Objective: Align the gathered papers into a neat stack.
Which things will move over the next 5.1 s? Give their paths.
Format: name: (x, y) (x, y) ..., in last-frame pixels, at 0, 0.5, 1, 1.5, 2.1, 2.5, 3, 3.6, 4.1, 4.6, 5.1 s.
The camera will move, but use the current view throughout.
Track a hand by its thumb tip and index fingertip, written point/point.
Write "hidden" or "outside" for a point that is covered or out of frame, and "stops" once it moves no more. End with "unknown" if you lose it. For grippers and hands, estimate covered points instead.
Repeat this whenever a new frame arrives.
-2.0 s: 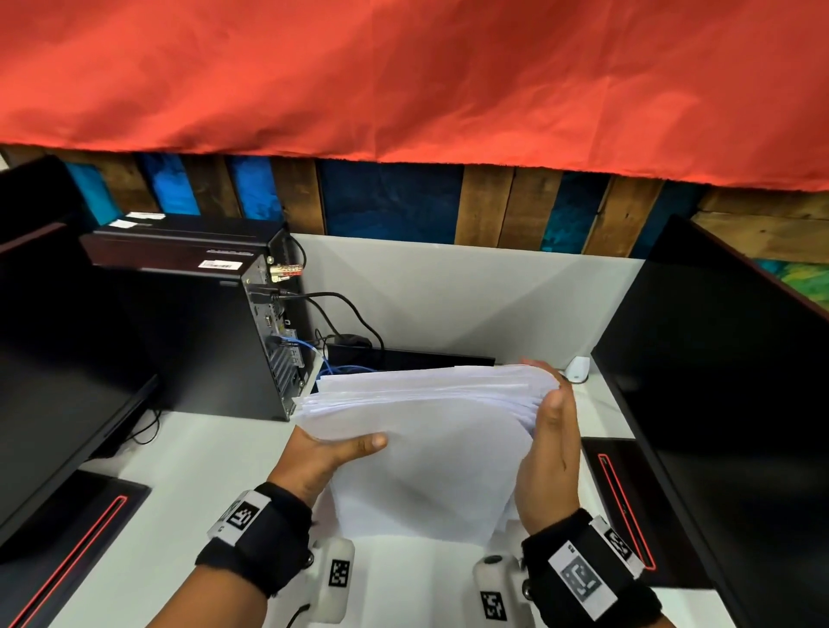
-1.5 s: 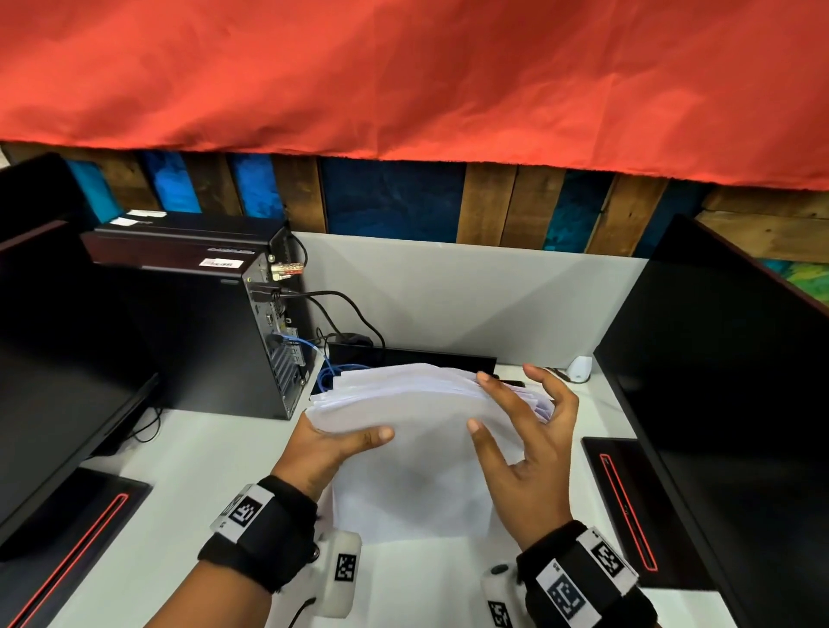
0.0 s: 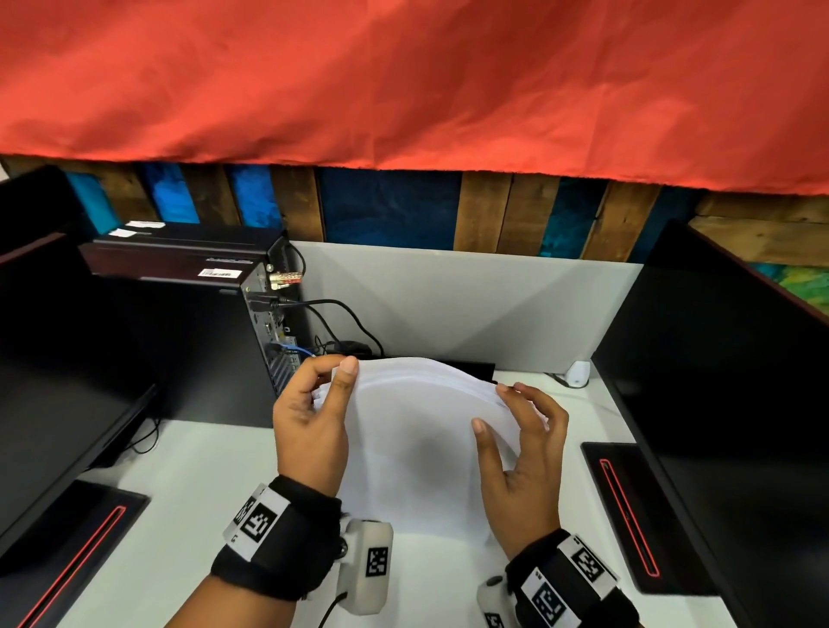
stack of white paper: (417, 443) (416, 448) (420, 456) (425, 460) (422, 423) (420, 442) (426, 442) (420, 439) (429, 457) (428, 437) (422, 453)
left hand: (349, 362)/(358, 370) (328, 367)/(335, 375) (326, 376)/(334, 369) (367, 417)/(330, 371) (376, 401)/(356, 375) (387, 449)/(372, 400) (394, 462)/(384, 407) (398, 441)/(378, 395) (398, 430)/(378, 388) (394, 396)/(378, 377) (344, 375)/(342, 364)
right hand: (480, 422)/(490, 387) (504, 421)/(501, 416) (512, 431)/(511, 433) (513, 421)/(546, 402) (470, 434)/(470, 423) (460, 460)/(475, 430) (462, 462)/(475, 408) (458, 432)/(477, 394) (479, 420)/(505, 396) (479, 418)/(489, 395) (473, 442)/(506, 393)

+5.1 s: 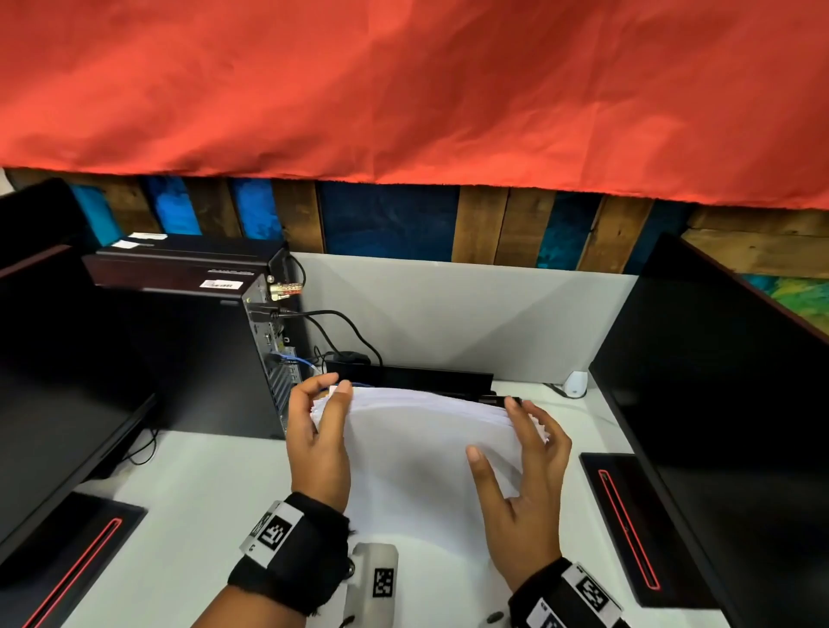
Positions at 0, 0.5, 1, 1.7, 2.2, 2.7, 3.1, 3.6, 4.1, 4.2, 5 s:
left hand: (344, 385)/(342, 375) (332, 388)/(339, 381) (315, 396)/(337, 379) (376, 415)/(372, 395) (360, 449)/(344, 429) (395, 459)/(359, 410) (371, 393)/(364, 383) (362, 387)/(370, 385) (386, 416)/(384, 404) (381, 407)/(378, 401) (381, 467)/(363, 432)
right hand: (471, 452)/(503, 404) (471, 454)/(495, 411) (503, 429)/(534, 387) (476, 432)/(477, 423) (492, 447)/(502, 424) (475, 451)/(502, 415) (496, 440)/(499, 400) (482, 441)/(507, 400) (517, 439)/(498, 417) (514, 429)/(499, 412) (464, 472)/(498, 431)

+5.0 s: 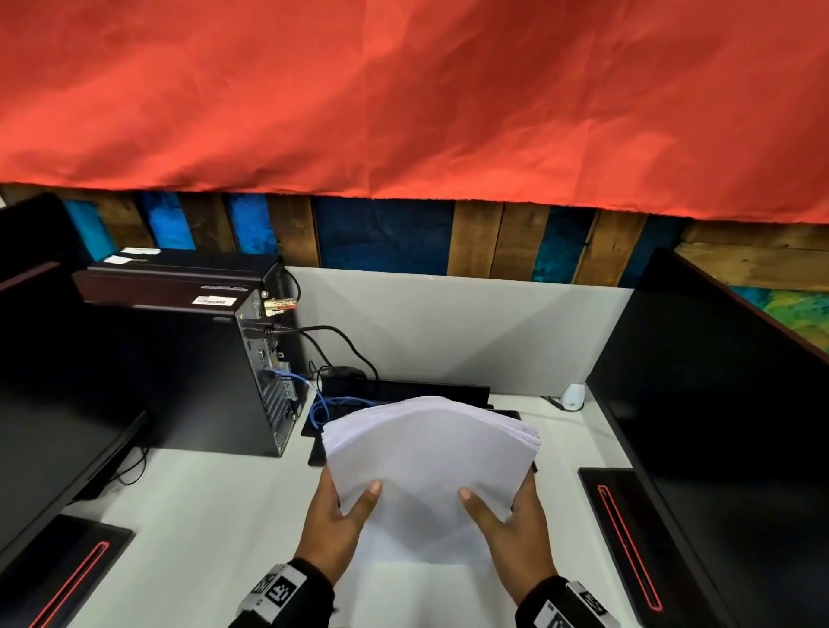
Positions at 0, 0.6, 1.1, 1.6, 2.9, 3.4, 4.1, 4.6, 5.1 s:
stack of white paper: (426, 474) (420, 485) (422, 492) (421, 490) (418, 485) stops
left hand: (377, 487)/(358, 451) (381, 475)/(365, 443) (393, 506)/(380, 448) (393, 479)/(376, 436) (392, 495)/(379, 441) (391, 504)/(378, 443) (390, 495)/(380, 447) (385, 496)/(378, 451) (382, 481)/(374, 448)
right hand: (462, 492)/(495, 450) (472, 477)/(485, 444) (457, 501)/(474, 461) (459, 474)/(471, 443) (466, 450)/(475, 413) (458, 451)/(471, 410) (480, 448)/(509, 404) (474, 460)/(527, 407) (476, 468)/(485, 435)

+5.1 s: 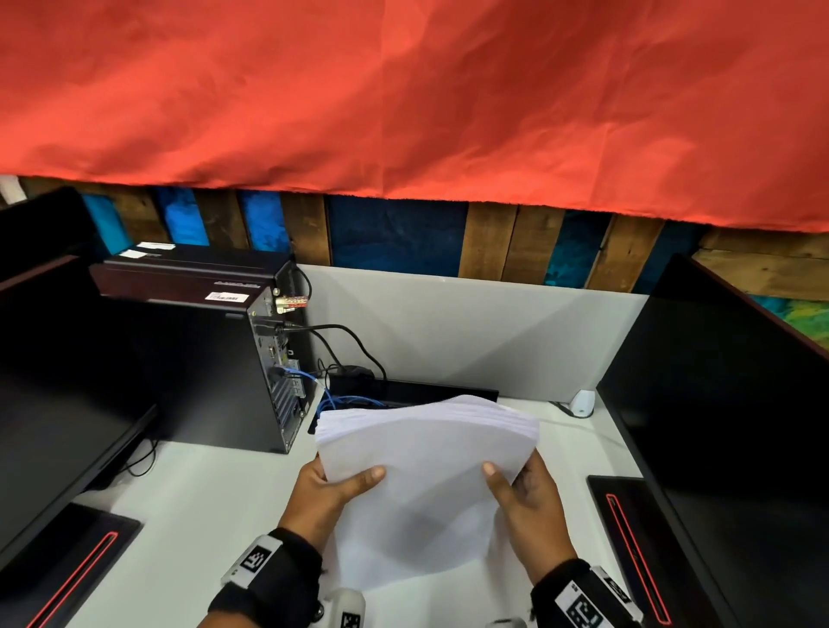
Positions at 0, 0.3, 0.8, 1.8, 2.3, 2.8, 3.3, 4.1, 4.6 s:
stack of white paper: (422, 486) (425, 481) (436, 476) (439, 472) (424, 471) (422, 472) (428, 490) (426, 472) (412, 507)
left hand: (388, 483)/(381, 449) (399, 472)/(355, 427) (339, 430)/(354, 432) (364, 429)/(366, 404) (354, 434)/(339, 401) (363, 421)/(358, 408) (360, 427)/(322, 357) (309, 470)/(312, 451) (329, 508)/(321, 482)
right hand: (483, 472)/(493, 439) (489, 469)/(494, 438) (506, 454)/(517, 421) (505, 455)/(513, 422) (497, 455)/(501, 419) (494, 436)/(495, 413) (489, 453)/(481, 436) (516, 494)/(524, 457) (493, 516)/(500, 497)

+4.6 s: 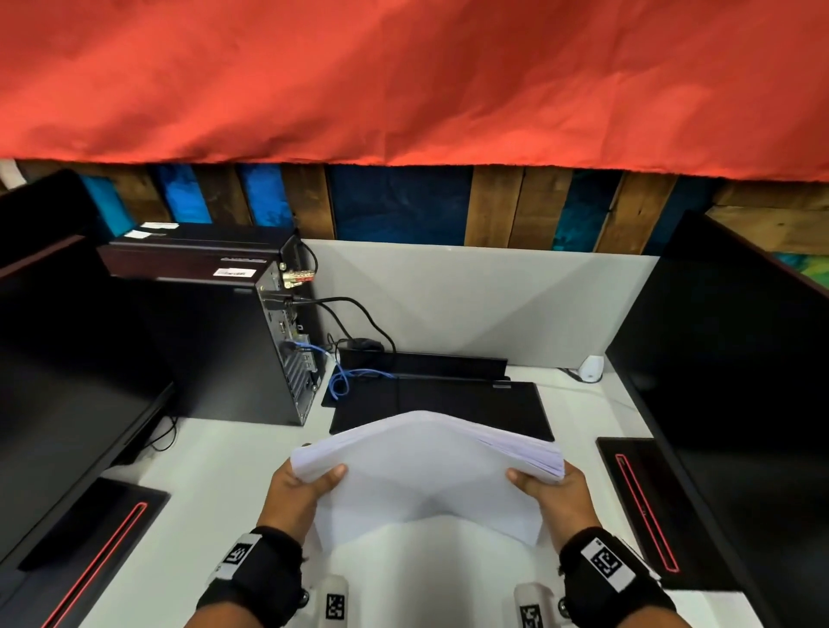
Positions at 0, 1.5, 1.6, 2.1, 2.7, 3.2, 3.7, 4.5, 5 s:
left hand: (348, 472)/(339, 448) (358, 506)/(347, 470) (357, 509)/(347, 474) (331, 486)/(330, 466) (335, 486)/(334, 464) (332, 480)/(319, 466) (333, 479)/(320, 465) (341, 477)/(333, 468) (346, 481)/(334, 465)
right hand: (506, 476)/(513, 457) (514, 475)/(532, 426) (516, 479)/(567, 420) (535, 471)/(532, 455) (514, 472)/(517, 453) (522, 459)/(525, 455) (514, 471)/(521, 456) (505, 472)/(507, 458) (505, 465)/(510, 436)

